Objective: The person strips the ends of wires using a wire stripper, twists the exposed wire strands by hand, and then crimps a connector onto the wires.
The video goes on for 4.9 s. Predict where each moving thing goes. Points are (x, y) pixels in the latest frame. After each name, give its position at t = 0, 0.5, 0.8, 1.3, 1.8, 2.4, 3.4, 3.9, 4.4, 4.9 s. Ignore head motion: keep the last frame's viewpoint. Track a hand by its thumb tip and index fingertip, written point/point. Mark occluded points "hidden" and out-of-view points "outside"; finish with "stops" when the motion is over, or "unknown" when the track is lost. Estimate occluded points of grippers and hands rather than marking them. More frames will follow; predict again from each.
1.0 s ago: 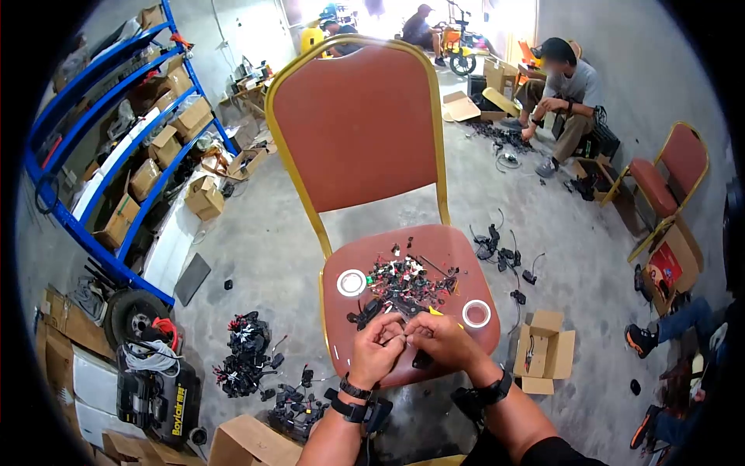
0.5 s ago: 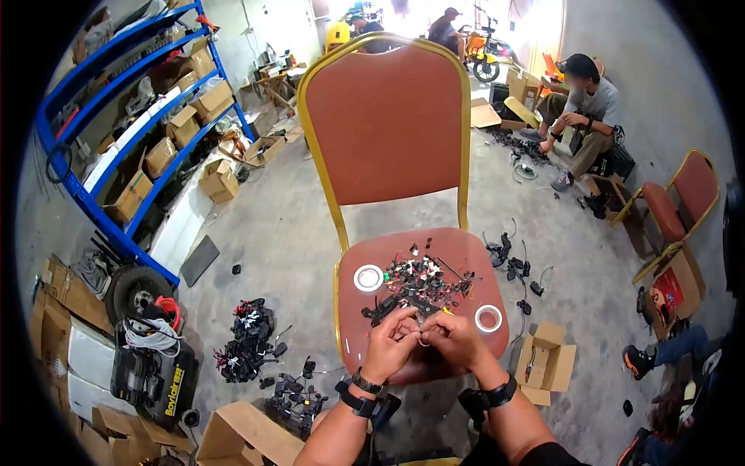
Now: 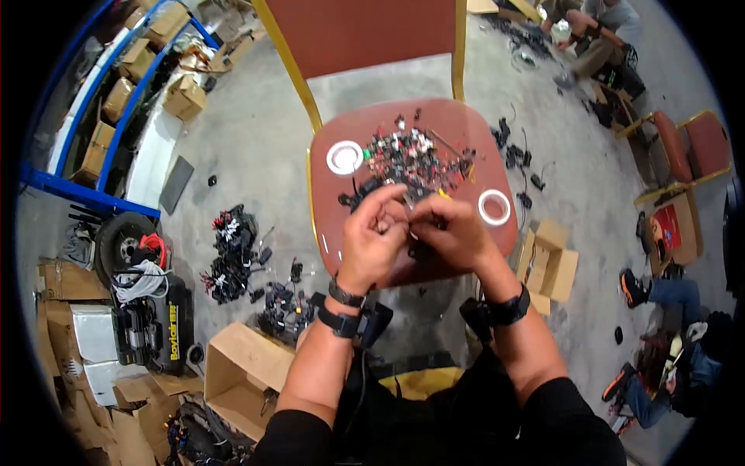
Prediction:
black plastic switch housing with wire lead: (419, 249) (427, 249) (426, 249) (417, 240) (383, 251) (403, 220) (398, 201) (397, 204) stops
left hand: (405, 223)/(404, 189) (409, 231)/(401, 192) (405, 228)/(399, 190) (380, 224)/(380, 189) (364, 235)/(367, 204) (366, 210)/(362, 184) (364, 205)/(354, 180) (359, 212)/(353, 185) (356, 219)/(349, 195) (331, 207)/(324, 198)
right hand: (418, 229)/(414, 219) (417, 227)/(415, 220) (416, 229)/(415, 223) (458, 191)/(455, 188) (440, 215)/(442, 205) (479, 178)/(477, 170) (453, 168)/(452, 160) (431, 199)/(431, 180) (461, 191)/(462, 178) (485, 194)/(486, 182)

